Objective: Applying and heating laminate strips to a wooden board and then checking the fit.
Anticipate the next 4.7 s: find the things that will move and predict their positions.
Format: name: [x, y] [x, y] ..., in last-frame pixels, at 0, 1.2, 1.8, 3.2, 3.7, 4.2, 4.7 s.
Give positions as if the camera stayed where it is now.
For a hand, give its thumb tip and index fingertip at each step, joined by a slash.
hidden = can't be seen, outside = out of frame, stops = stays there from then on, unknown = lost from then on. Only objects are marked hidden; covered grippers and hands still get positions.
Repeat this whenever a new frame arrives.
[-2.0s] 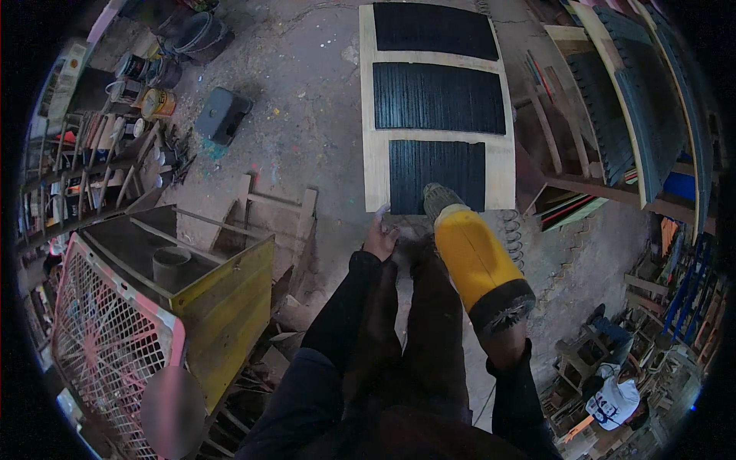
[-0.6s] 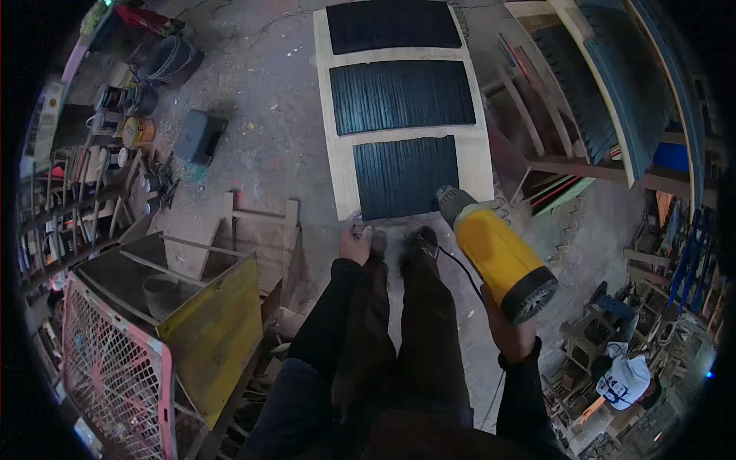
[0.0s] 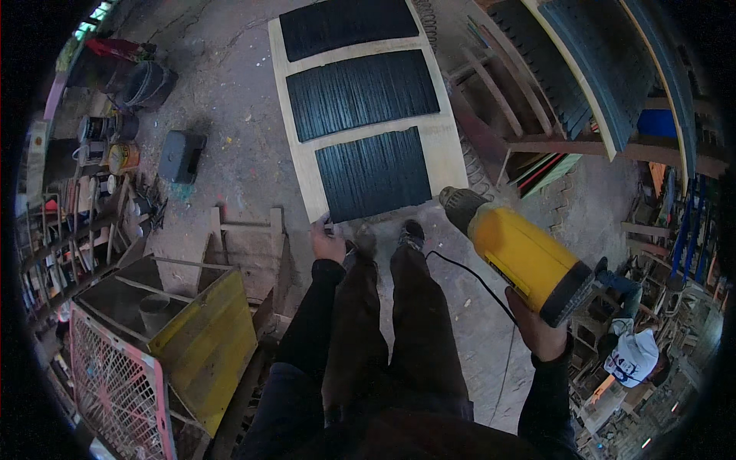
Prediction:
yellow heat gun with black cord: [521, 253] [554, 241] [547, 195] [513, 181] [501, 183] [470, 185] [407, 201]
left hand: [337, 228]/[327, 214] [343, 239]/[322, 223] [359, 315]/[351, 312] [352, 303]/[347, 298] stops
right hand: [509, 297]/[515, 278] [540, 287]/[549, 261] [540, 242]/[547, 219] [506, 223]/[514, 206] [497, 226]/[504, 206] [471, 238]/[479, 212] [424, 265]/[425, 224]

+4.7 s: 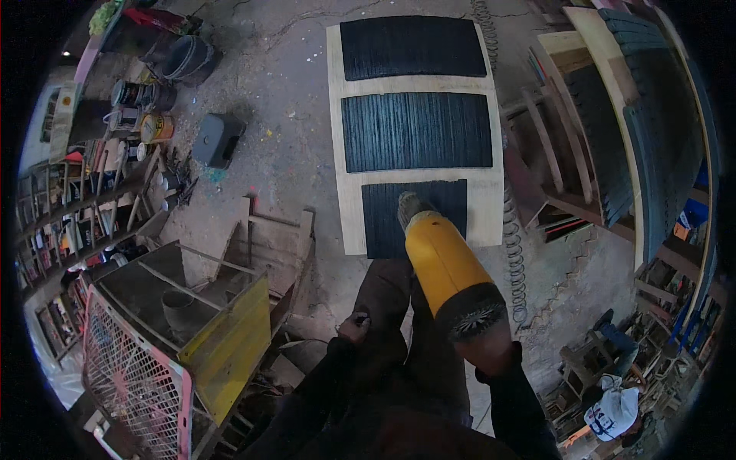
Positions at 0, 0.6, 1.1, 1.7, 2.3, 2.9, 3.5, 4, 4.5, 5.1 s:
yellow heat gun with black cord: [444, 264] [400, 261] [409, 260] [496, 254] [563, 257] [569, 241] [578, 225] [584, 205] [588, 169] [579, 135]
left hand: [369, 320]/[364, 316] [363, 316]/[361, 312] [362, 311]/[359, 308] [359, 305]/[356, 301] [365, 300]/[362, 296] [372, 302]/[369, 299] [384, 303]/[379, 300] [444, 305]/[442, 288] [499, 339]/[505, 313] [476, 354]/[484, 327]
right hand: [446, 326]/[456, 290] [408, 330]/[422, 278] [431, 304]/[423, 287] [482, 315]/[498, 291] [543, 301]/[555, 285] [552, 284]/[561, 267] [566, 271]/[573, 254] [573, 248]/[572, 241] [571, 213]/[571, 212] [567, 177]/[575, 165]

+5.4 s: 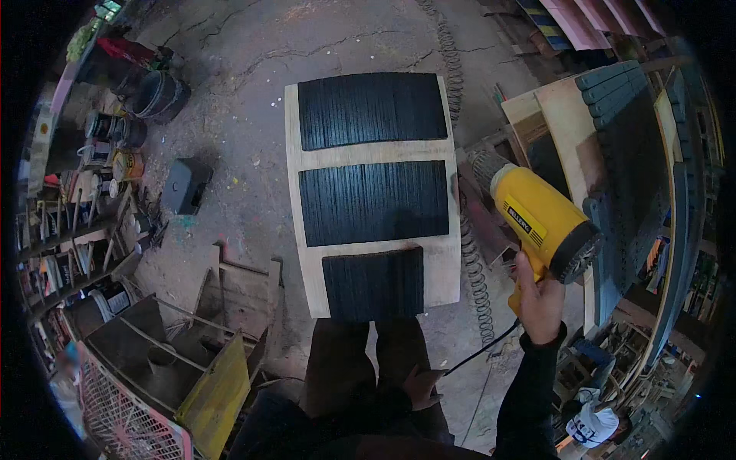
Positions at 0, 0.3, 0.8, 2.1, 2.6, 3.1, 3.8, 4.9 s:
yellow heat gun with black cord: [538, 215] [547, 244] [520, 240] [446, 221] [401, 221] [373, 226] [372, 179] [340, 72]
left hand: [439, 397]/[443, 372] [438, 398]/[441, 375] [440, 394]/[442, 371] [438, 394]/[440, 369] [437, 392]/[439, 367] [431, 390]/[433, 364] stops
right hand: [521, 260]/[529, 248] [528, 290]/[533, 280] [502, 290]/[510, 276] [438, 288]/[447, 261] [402, 289]/[413, 254] [386, 288]/[382, 257] [371, 240]/[381, 223] [354, 116]/[382, 107]

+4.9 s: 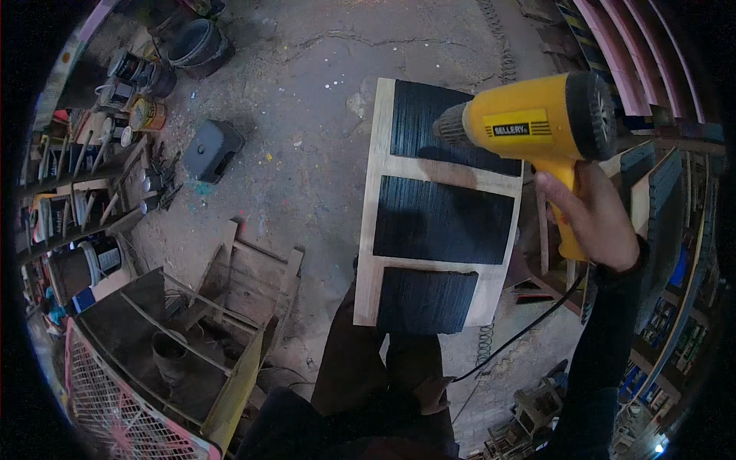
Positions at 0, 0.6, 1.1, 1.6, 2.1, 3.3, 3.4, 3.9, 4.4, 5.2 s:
yellow heat gun with black cord: [527, 120] [529, 58] [539, 67] [570, 88] [605, 118] [632, 194] [632, 208] [627, 220] [625, 208] [615, 193]
left hand: [446, 404]/[454, 378] [446, 404]/[453, 378] [445, 403]/[452, 378] [442, 406]/[449, 382] [443, 406]/[449, 382] [445, 409]/[448, 392] stops
right hand: [543, 176]/[545, 166] [540, 109]/[549, 107] [541, 116]/[552, 117] [567, 126]/[576, 127] [604, 151]/[608, 152] [626, 243]/[630, 231] [626, 256]/[629, 249] [620, 263]/[623, 254] [618, 250]/[622, 246] [609, 232]/[614, 224]

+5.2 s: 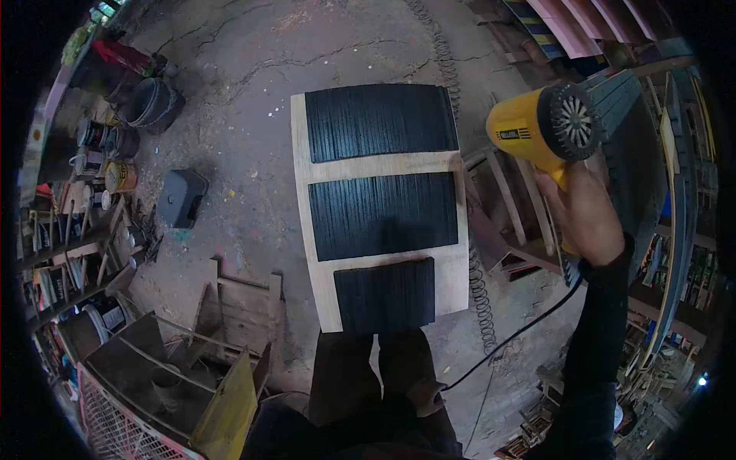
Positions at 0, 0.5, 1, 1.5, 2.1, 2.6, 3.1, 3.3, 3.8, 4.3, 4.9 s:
yellow heat gun with black cord: [537, 127] [529, 126] [507, 128] [480, 127] [421, 131] [366, 104] [340, 67] [341, 66] [397, 59] [465, 67] [430, 97]
right hand: [541, 172]/[550, 163] [532, 176]/[541, 159] [512, 176]/[522, 158] [486, 175]/[498, 162] [436, 186]/[446, 164] [380, 160]/[398, 142] [345, 114]/[374, 100] [346, 112]/[377, 99] [399, 100]/[423, 91] [466, 105]/[485, 100] [433, 146]/[451, 138]

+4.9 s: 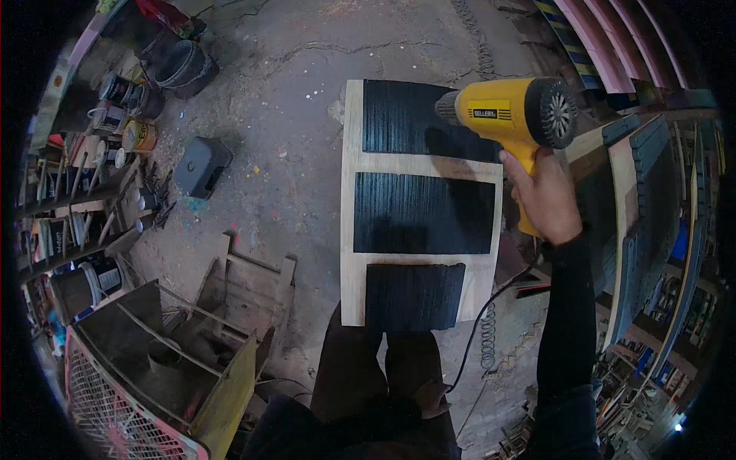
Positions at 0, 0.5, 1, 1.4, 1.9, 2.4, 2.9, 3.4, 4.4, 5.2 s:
yellow heat gun with black cord: [507, 112] [508, 269] [483, 298] [446, 283] [418, 277] [469, 259] [511, 259] [456, 278] [497, 302] [543, 273]
left hand: [447, 405]/[449, 388] [455, 399]/[457, 385] [356, 261]/[341, 244] [362, 258]/[352, 239] [364, 258]/[352, 234] [362, 255]/[351, 231] [359, 254]/[349, 229] [351, 254]/[347, 231] [486, 302]/[491, 291] [492, 256]/[496, 244]
right hand: [505, 158]/[518, 154] [517, 327]/[516, 303] [474, 359]/[484, 332] [442, 346]/[458, 324] [425, 339]/[429, 318] [456, 316]/[467, 296] [486, 306]/[497, 291] [450, 329]/[455, 313] [489, 353]/[510, 330] [527, 316]/[542, 301]

